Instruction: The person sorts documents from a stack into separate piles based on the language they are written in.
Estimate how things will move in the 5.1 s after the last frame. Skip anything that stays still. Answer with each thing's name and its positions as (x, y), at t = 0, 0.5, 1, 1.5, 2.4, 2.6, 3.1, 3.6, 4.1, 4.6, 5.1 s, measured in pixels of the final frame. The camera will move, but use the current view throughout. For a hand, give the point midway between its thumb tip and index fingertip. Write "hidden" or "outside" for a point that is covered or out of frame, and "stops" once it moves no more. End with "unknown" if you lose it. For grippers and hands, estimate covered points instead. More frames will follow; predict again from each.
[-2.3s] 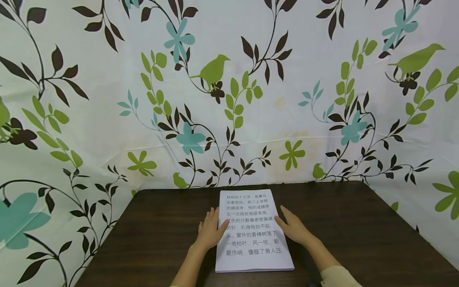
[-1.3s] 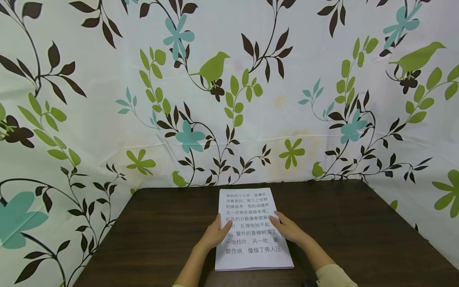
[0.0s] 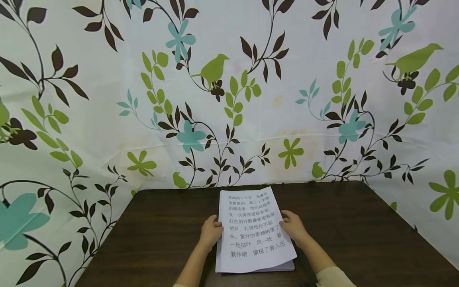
white sheet with Chinese text: (253, 229) (253, 228) (247, 219) (236, 211) (214, 204) (208, 201) (190, 202) (179, 204) (173, 212) (170, 216) (171, 220)
left hand: (217, 225) (219, 230) (213, 221) (202, 214) (178, 209) (174, 205) (154, 206) (143, 208) (138, 216) (136, 220) (137, 222)
right hand: (281, 220) (279, 226) (273, 217) (265, 211) (242, 204) (236, 200) (219, 201) (208, 206) (201, 217) (198, 223) (197, 226)

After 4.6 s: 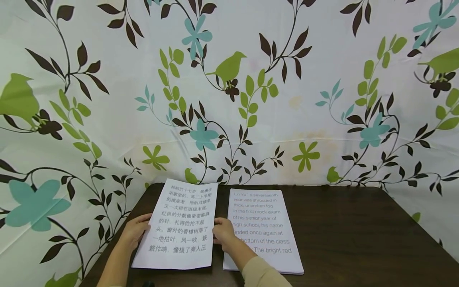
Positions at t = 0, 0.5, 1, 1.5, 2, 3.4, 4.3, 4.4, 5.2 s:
white sheet with Chinese text: (180, 222) (181, 226) (183, 227) (186, 228) stops
left hand: (144, 225) (145, 227) (147, 226) (150, 224) (150, 218) (187, 206) (216, 213) (218, 215) (226, 221)
right hand: (209, 230) (209, 233) (211, 233) (213, 232) (218, 227) (270, 212) (290, 218) (290, 219) (288, 222)

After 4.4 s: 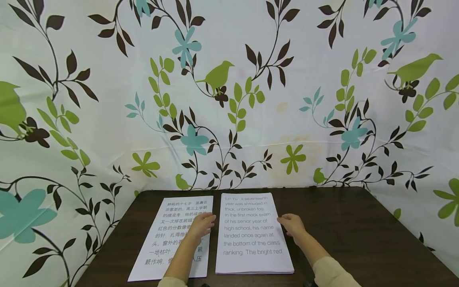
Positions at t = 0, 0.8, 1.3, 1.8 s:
left hand: (210, 219) (218, 224) stops

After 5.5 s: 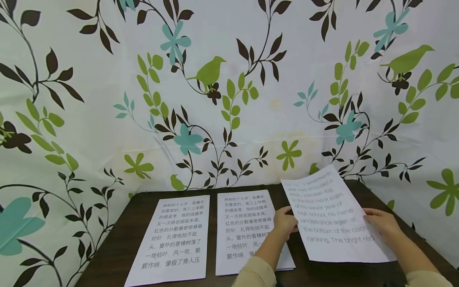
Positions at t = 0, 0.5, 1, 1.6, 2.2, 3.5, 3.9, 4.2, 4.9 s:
white sheet with English text: (331, 217) (328, 223) (328, 228) stops
left hand: (296, 218) (296, 225) (297, 230) (300, 229) (296, 226) (268, 210) (252, 208) (242, 209) (222, 218)
right hand: (369, 217) (367, 222) (364, 226) (363, 227) (365, 226) (325, 198) (307, 199) (298, 202) (288, 211)

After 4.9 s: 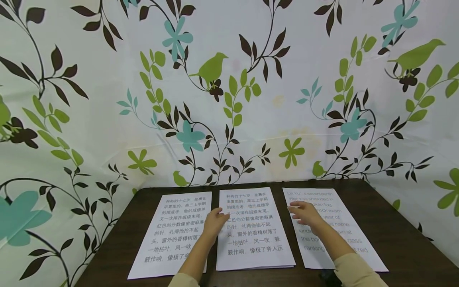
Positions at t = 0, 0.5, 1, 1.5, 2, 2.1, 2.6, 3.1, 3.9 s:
white sheet with Chinese text: (250, 226) (250, 226) (250, 226) (250, 226) (250, 226) (250, 226) (253, 228) (252, 227) (236, 216)
left hand: (223, 215) (216, 225) (216, 226) (216, 225) (216, 224) (216, 224) (219, 231) (220, 233) (201, 220)
right hand: (290, 209) (283, 221) (282, 224) (281, 224) (279, 224) (280, 223) (281, 230) (283, 233) (267, 220)

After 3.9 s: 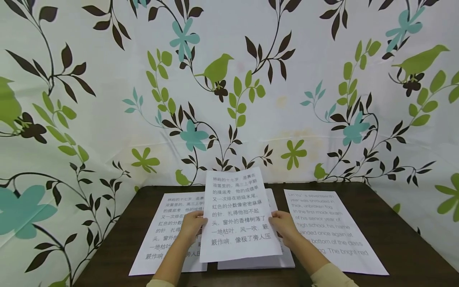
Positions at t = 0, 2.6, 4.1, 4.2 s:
white sheet with Chinese text: (237, 215) (177, 224) (179, 230) (179, 230)
right hand: (268, 220) (204, 233) (213, 229) (215, 227)

